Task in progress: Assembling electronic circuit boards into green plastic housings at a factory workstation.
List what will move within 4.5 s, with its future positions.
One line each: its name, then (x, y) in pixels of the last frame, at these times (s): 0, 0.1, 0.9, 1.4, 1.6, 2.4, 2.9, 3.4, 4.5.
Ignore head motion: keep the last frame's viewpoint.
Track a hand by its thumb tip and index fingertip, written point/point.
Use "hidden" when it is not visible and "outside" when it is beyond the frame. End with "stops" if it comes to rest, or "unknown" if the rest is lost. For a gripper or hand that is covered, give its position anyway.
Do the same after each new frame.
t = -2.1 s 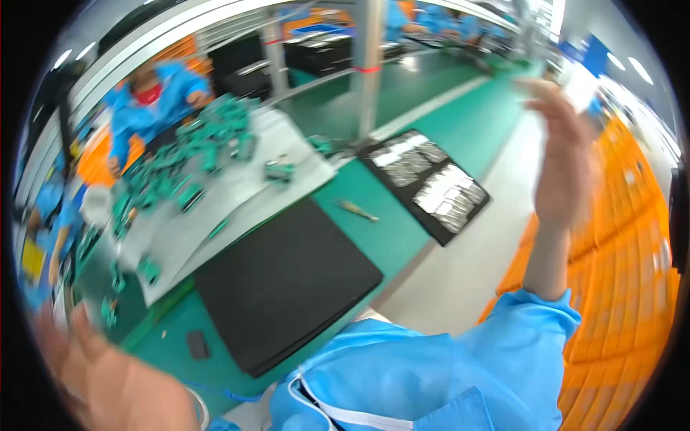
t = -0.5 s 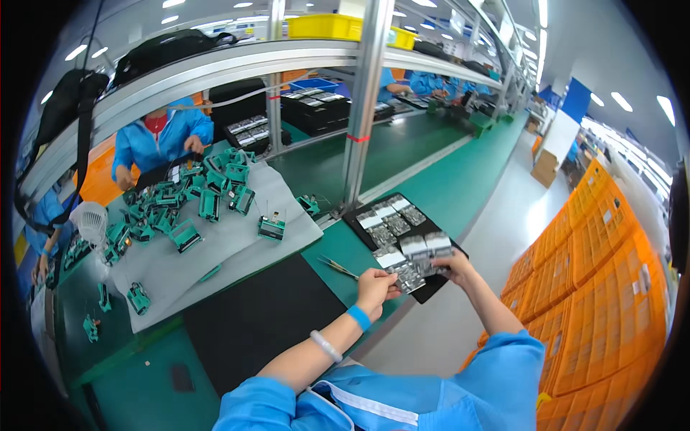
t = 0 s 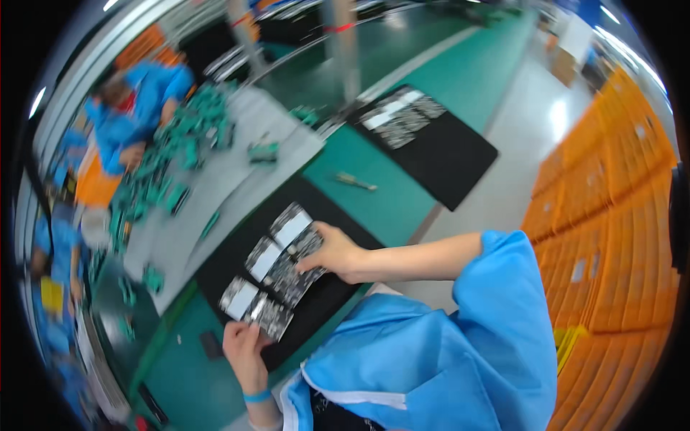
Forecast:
circuit board with white label: (277, 270) (281, 281) (277, 299) stops
circuit board with white label: (302, 237) (298, 248) (302, 272) stops
metal tweezers: (355, 181) (355, 181) (329, 184) (307, 255) (307, 253) (305, 255) (304, 260) (274, 292) (268, 296)
left hand: (254, 326)/(249, 327) (250, 329)/(246, 334) (324, 304)/(292, 274) (327, 301)/(293, 270) (326, 302)/(292, 270) (328, 301)/(295, 271) (330, 306)/(296, 275) (304, 338)/(270, 309) (303, 337)/(266, 310)
right hand: (299, 268)/(297, 235) (296, 273)/(293, 243) (323, 203)/(321, 195) (308, 273)/(292, 259) (307, 271)/(292, 256) (308, 272)/(292, 259) (310, 279)/(294, 265) (282, 310)/(267, 297) (281, 312)/(265, 299)

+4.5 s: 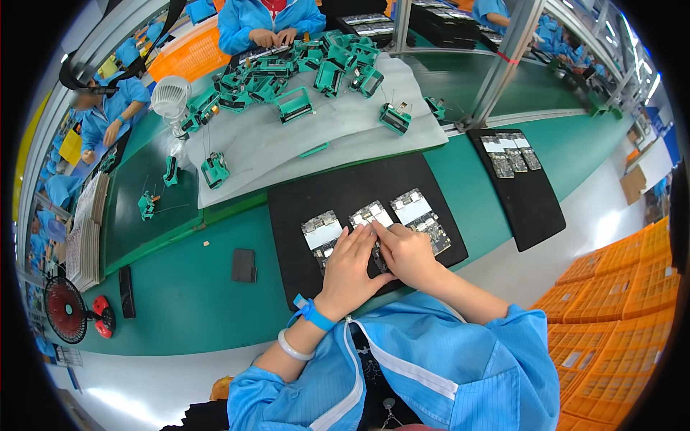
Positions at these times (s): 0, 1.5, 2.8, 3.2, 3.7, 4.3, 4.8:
metal tweezers: (373, 223) (381, 205) (468, 173) (471, 180) stops
green plastic housing: (147, 205) (147, 205) (157, 204) (316, 168) (350, 166) (281, 179) (339, 159)
green plastic housing: (170, 170) (170, 170) (156, 193) (327, 153) (357, 153) (291, 162) (358, 137)
left hand: (391, 276)/(375, 233) (324, 307)/(302, 262) (155, 209)/(150, 206) (304, 185)/(304, 166) (339, 182)/(337, 152) (271, 196)/(245, 158) (245, 271)/(218, 252)
right hand: (383, 243)/(376, 223) (385, 229)/(377, 217) (476, 168)/(488, 148) (337, 199)/(339, 99) (354, 175)/(355, 124) (352, 195)/(341, 118) (351, 168)/(337, 155)

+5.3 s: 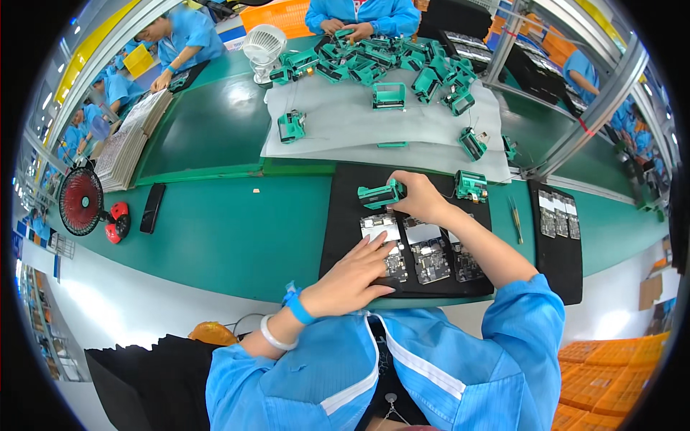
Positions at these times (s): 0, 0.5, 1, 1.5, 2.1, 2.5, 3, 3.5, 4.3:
green plastic housing: (382, 195) (369, 201) stops
green plastic housing: (470, 186) (470, 186) (470, 186) (470, 186) (470, 186) (470, 186) (470, 186) (482, 190) (424, 193)
small dark gray block: (324, 240) (363, 262) (386, 251) (386, 243) (387, 237) (388, 237) (411, 273) (421, 288) (428, 286)
left hand: (385, 288)/(375, 276) (366, 270)/(363, 262) (372, 258)/(384, 242) (376, 253)/(385, 238) (384, 243)/(387, 236) (384, 243)/(387, 237) (438, 272)/(429, 266) (432, 286)/(416, 280) (434, 284)/(418, 279)
right hand: (387, 209)/(389, 189) (373, 215)/(375, 201) (374, 215)/(377, 201) (378, 219)/(380, 205) (379, 218)/(381, 202) (378, 216)/(381, 200) (499, 159)/(500, 156) (481, 201)/(489, 181) (428, 205)/(433, 192)

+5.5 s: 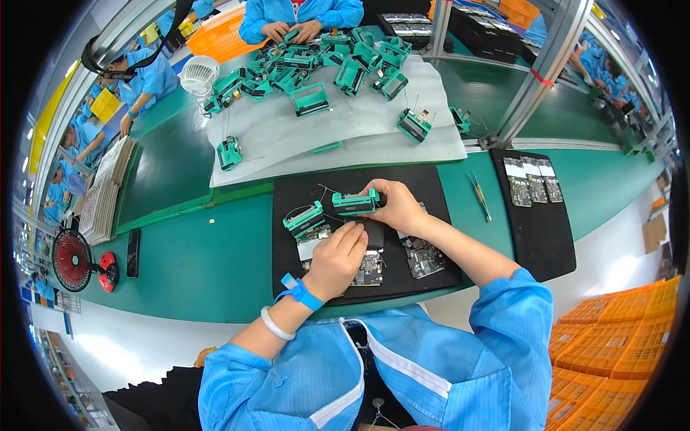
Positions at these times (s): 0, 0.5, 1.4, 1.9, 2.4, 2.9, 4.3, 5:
green plastic housing: (460, 120) (460, 120) (463, 111) (480, 110) (393, 237) (488, 173) (413, 184) (412, 192)
small dark gray block: (371, 235) (373, 228) (380, 223) (368, 263) (414, 284) (433, 280) (420, 269) (441, 234)
left hand: (361, 243)/(363, 236) (363, 235)/(365, 231) (368, 236)/(372, 229) (354, 277)/(356, 270) (406, 290)/(397, 280) (425, 282)/(421, 271) (411, 273)/(395, 260) (427, 249)/(427, 241)
right hand: (362, 214)/(364, 200) (361, 209)/(365, 194) (468, 112)/(467, 109) (479, 122)/(483, 118) (428, 244)/(425, 243) (487, 189)/(482, 172) (416, 199)/(423, 182) (418, 204)/(422, 186)

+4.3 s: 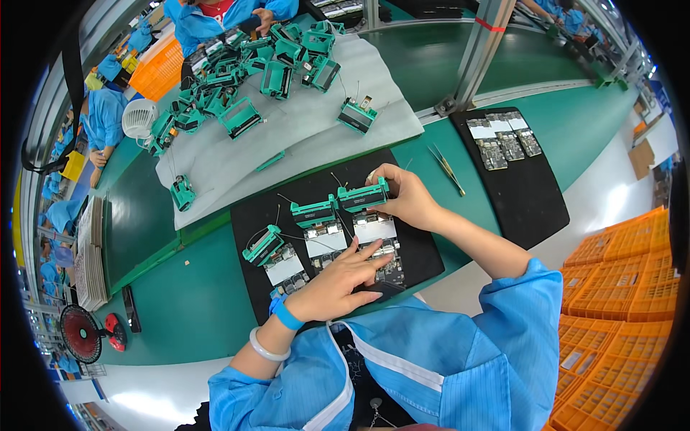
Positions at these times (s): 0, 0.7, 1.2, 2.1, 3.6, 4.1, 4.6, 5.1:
small dark gray block: (387, 291) (400, 253) (390, 240) (396, 233) (402, 231) (398, 237) (400, 233) (403, 228)
left hand: (378, 297)/(358, 287) (388, 272)/(385, 265) (379, 250)/(377, 250) (384, 243)/(383, 240) (388, 244)/(391, 237) (385, 248)/(385, 246) (387, 239)/(386, 240) (388, 241)/(392, 234)
right hand: (371, 209)/(374, 190) (373, 216)/(374, 195) (379, 217)/(376, 198) (380, 212)/(376, 195) (384, 212)/(379, 192) (382, 216)/(376, 195) (381, 212)/(377, 190) (387, 206)/(380, 191)

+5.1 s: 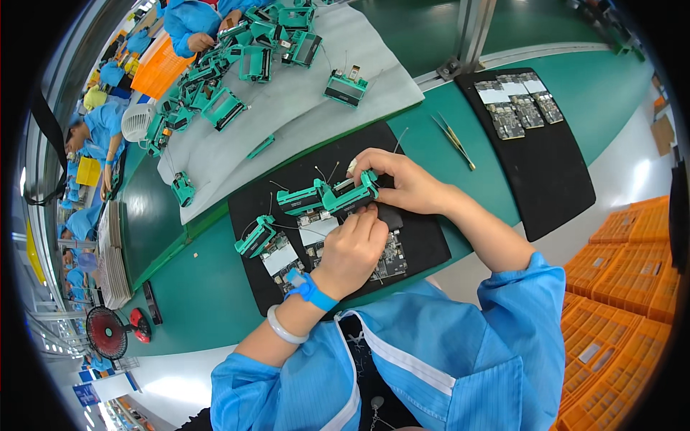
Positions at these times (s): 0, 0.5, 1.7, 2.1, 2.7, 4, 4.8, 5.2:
circuit board with white label: (282, 262) (282, 262) (282, 262) (270, 273) (197, 324) (138, 271) (125, 239) (125, 239)
circuit board with white label: (318, 236) (318, 236) (318, 236) (311, 258) (222, 301) (134, 252) (127, 222) (127, 222)
circuit board with white label: (388, 251) (388, 251) (388, 251) (353, 250) (236, 294) (128, 241) (126, 205) (126, 205)
green plastic housing: (256, 236) (256, 236) (256, 236) (231, 238) (157, 303) (128, 291) (121, 256) (121, 256)
green plastic housing: (301, 198) (301, 198) (301, 198) (281, 210) (179, 269) (120, 266) (118, 230) (118, 230)
green plastic housing: (350, 193) (350, 203) (331, 194) (304, 204) (185, 264) (117, 256) (117, 216) (117, 216)
small dark gray block: (389, 218) (385, 253) (232, 289) hidden hidden (240, 303) stops
black foam mat: (334, 218) (334, 218) (334, 218) (324, 232) (236, 282) (138, 256) (129, 224) (129, 224)
left hand: (373, 233)/(376, 225) (358, 274)/(360, 268) (220, 302)/(211, 296) (233, 304)/(224, 293) (164, 363)/(161, 340) (134, 289)/(136, 293) (164, 277)/(154, 280) (177, 380)/(173, 361)
right hand: (369, 194)/(359, 178) (367, 214)/(358, 189) (408, 224)/(407, 207) (364, 249)/(362, 226) (242, 282)/(241, 258) (291, 273)/(275, 258) (309, 285)/(297, 277) (306, 235)/(296, 222)

